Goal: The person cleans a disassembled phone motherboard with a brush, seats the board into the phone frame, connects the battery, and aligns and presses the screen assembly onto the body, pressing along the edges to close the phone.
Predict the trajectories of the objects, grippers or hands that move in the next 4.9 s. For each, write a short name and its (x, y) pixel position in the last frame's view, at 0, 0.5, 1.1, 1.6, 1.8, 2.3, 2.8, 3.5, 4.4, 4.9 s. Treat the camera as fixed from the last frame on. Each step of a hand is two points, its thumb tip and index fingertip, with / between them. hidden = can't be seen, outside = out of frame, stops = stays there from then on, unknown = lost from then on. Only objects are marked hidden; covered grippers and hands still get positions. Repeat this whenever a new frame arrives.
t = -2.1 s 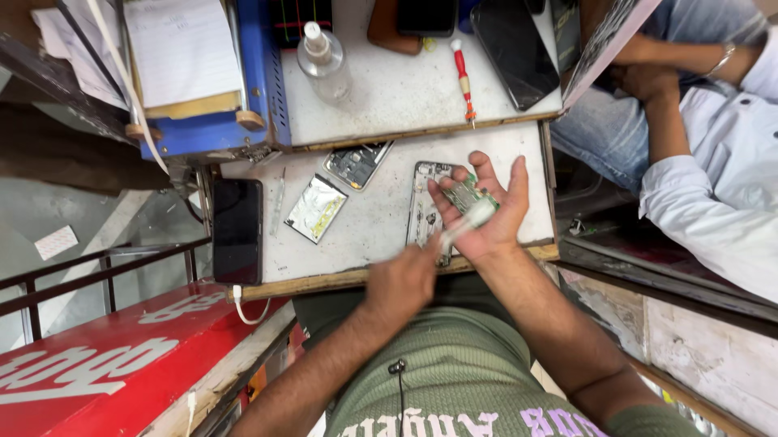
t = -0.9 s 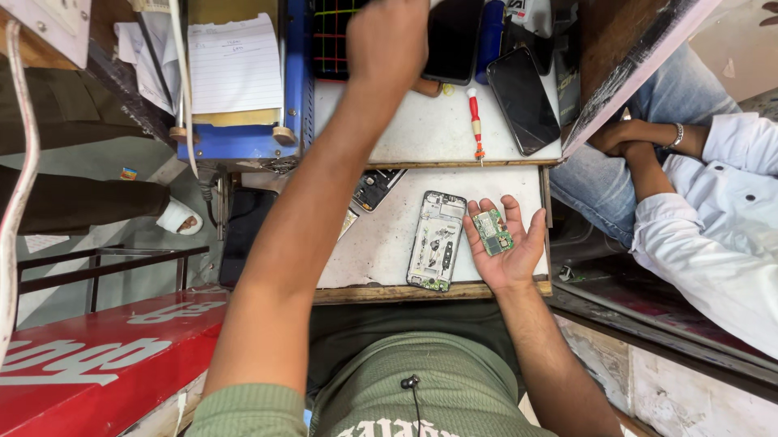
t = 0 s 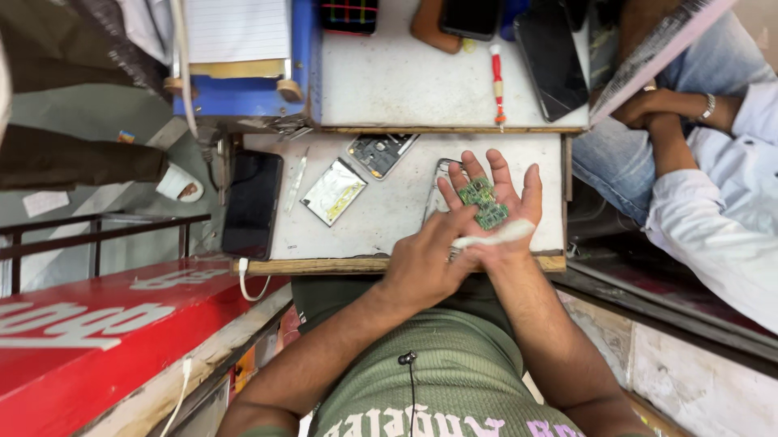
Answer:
white toothbrush: (477, 240) (467, 209) (454, 189) (380, 51) (379, 97) stops
green phone motherboard: (483, 203) (470, 188) (481, 202) (506, 221) (492, 257) (467, 259) (430, 220) (440, 208) (449, 196) (449, 192)
silver phone frame: (440, 204) (440, 204) (440, 204) (440, 204) (440, 204) (440, 204) (440, 204) (446, 240) (449, 237) (449, 233)
left hand: (475, 253)/(468, 214) (428, 249)/(456, 213) (423, 232)/(442, 195) (395, 132)/(388, 95) (455, 276)/(460, 235) (449, 277)/(454, 233) (423, 242)/(408, 207) (429, 229)/(419, 191) (442, 218)/(443, 183) (443, 212)/(441, 182)
right hand: (539, 163)/(490, 150) (533, 156)/(486, 149) (541, 164)/(497, 159) (565, 190)/(518, 177) (537, 220)/(487, 210) (499, 213)/(449, 197) (500, 211)/(495, 193) (469, 259)/(476, 234) (456, 222)/(464, 189) (458, 218)/(466, 182)

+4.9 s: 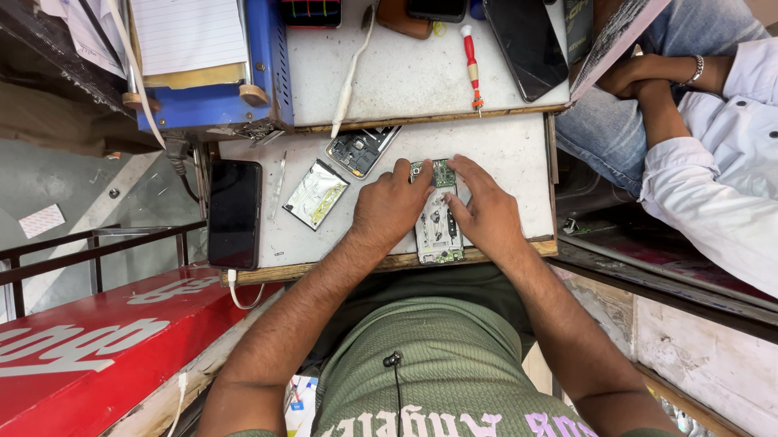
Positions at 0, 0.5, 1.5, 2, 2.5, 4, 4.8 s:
green phone motherboard: (435, 174) (433, 167) (429, 154) (441, 169) (441, 178) (439, 187) (443, 190)
silver phone frame: (438, 215) (435, 210) (423, 178) (417, 183) (412, 199) (413, 207) (413, 215)
left hand: (431, 195)/(426, 164) (425, 188)/(422, 159) (427, 240)/(438, 185) (417, 237)/(421, 212) (402, 241)/(403, 218) (424, 242)/(434, 226) (404, 269)/(394, 242)
right hand: (446, 199)/(451, 161) (446, 198)/(452, 158) (449, 201)/(450, 157) (454, 206)/(453, 186) (452, 210)/(453, 202) (455, 217)/(455, 201) (454, 224)/(453, 214)

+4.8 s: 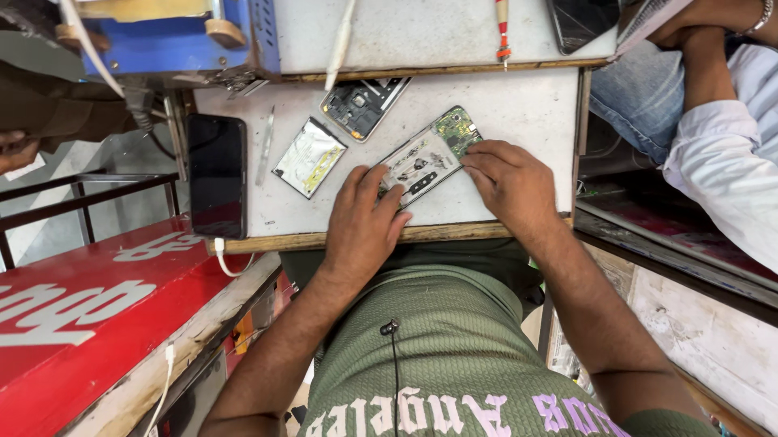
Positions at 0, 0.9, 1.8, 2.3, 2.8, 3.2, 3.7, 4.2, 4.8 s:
silver phone frame: (425, 159) (435, 147) (428, 151) (434, 145) (434, 146) (433, 146) (427, 143) (429, 146) (429, 150)
left hand: (409, 219)/(399, 188) (448, 190)/(450, 170) (394, 193)/(399, 172) (395, 187)/(405, 177) (397, 186)/(405, 175) (398, 187)/(403, 175) (399, 180)/(404, 167) (407, 193)/(407, 180) (401, 188)/(404, 180)
right hand: (466, 171)/(466, 160) (475, 174)/(477, 157) (473, 165)/(475, 161) (445, 164)/(450, 164) (450, 159)/(453, 162) (448, 152)/(451, 157) (432, 155)/(439, 147) (439, 152)/(449, 139) (447, 141)/(461, 127)

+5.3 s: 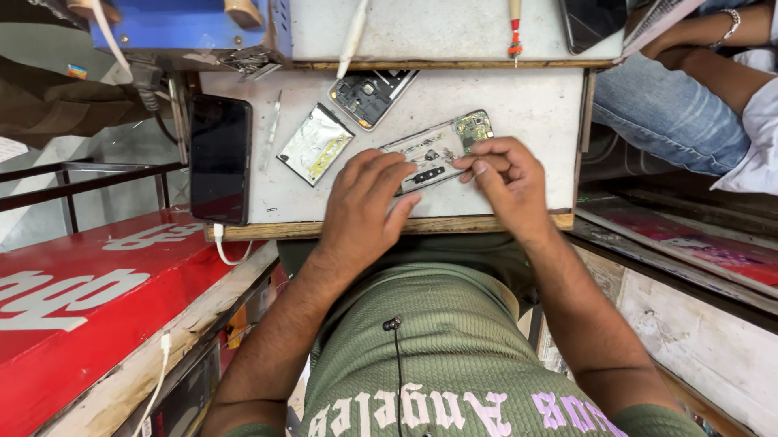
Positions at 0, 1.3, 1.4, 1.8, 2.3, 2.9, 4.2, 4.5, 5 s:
silver phone frame: (434, 153) (426, 137) stops
left hand: (412, 201)/(406, 170) (445, 171)/(440, 165) (444, 175)/(441, 168) (447, 177)/(442, 169) (447, 177)/(442, 171) (447, 175)/(441, 172) stops

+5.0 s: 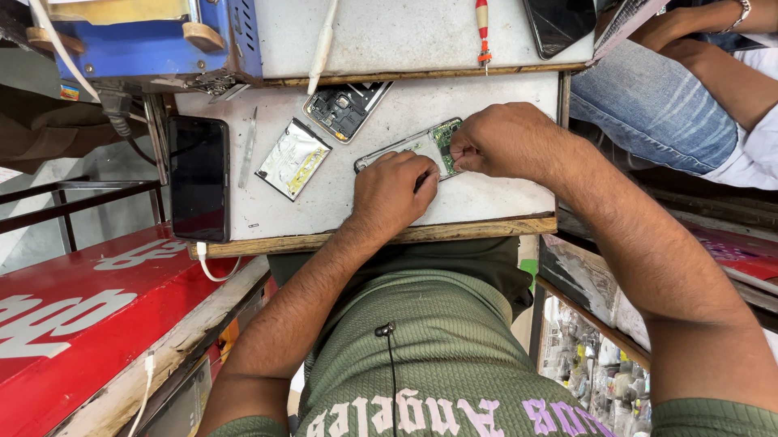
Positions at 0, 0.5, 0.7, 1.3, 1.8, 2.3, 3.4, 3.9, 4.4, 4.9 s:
silver phone frame: (415, 146) (415, 145) (415, 145) (414, 140) (416, 146) (418, 147) (413, 136) stops
left hand: (434, 178)/(428, 177) (433, 178)/(428, 177) (434, 178)/(428, 177) (434, 179)/(427, 173) (403, 194)/(400, 191) (385, 196)/(382, 189) (384, 187)/(384, 179) (382, 185)/(380, 178) (383, 179)/(379, 173) (387, 178)/(378, 172)
right hand: (462, 172)/(465, 158) (461, 174)/(466, 157) (461, 174)/(466, 158) (456, 165)/(460, 154) (451, 172)/(472, 151) (450, 169)/(475, 150) (401, 183)/(429, 169) (411, 171)/(423, 161) (402, 175)/(423, 156) (398, 184)/(424, 163)

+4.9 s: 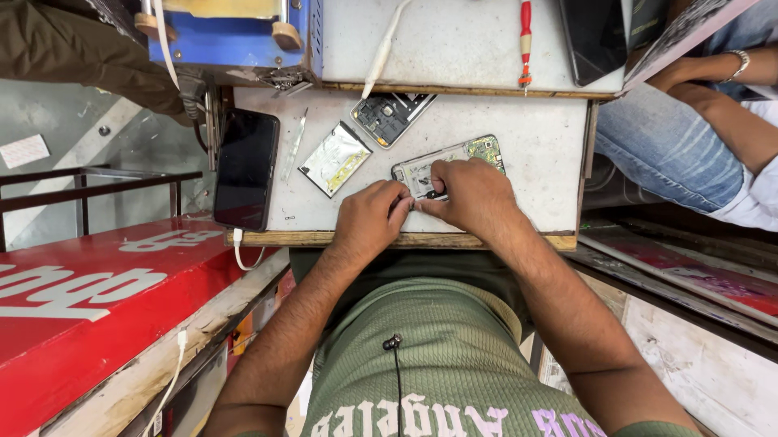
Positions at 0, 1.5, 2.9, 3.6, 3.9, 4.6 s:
silver phone frame: (438, 161) (438, 175) (439, 167) (431, 166) (439, 163) (431, 187)
left hand: (410, 203)/(402, 196) (397, 216)/(397, 200) (402, 210)/(404, 200) (408, 205)/(407, 197) (406, 207)/(406, 197) (399, 194)/(392, 192)

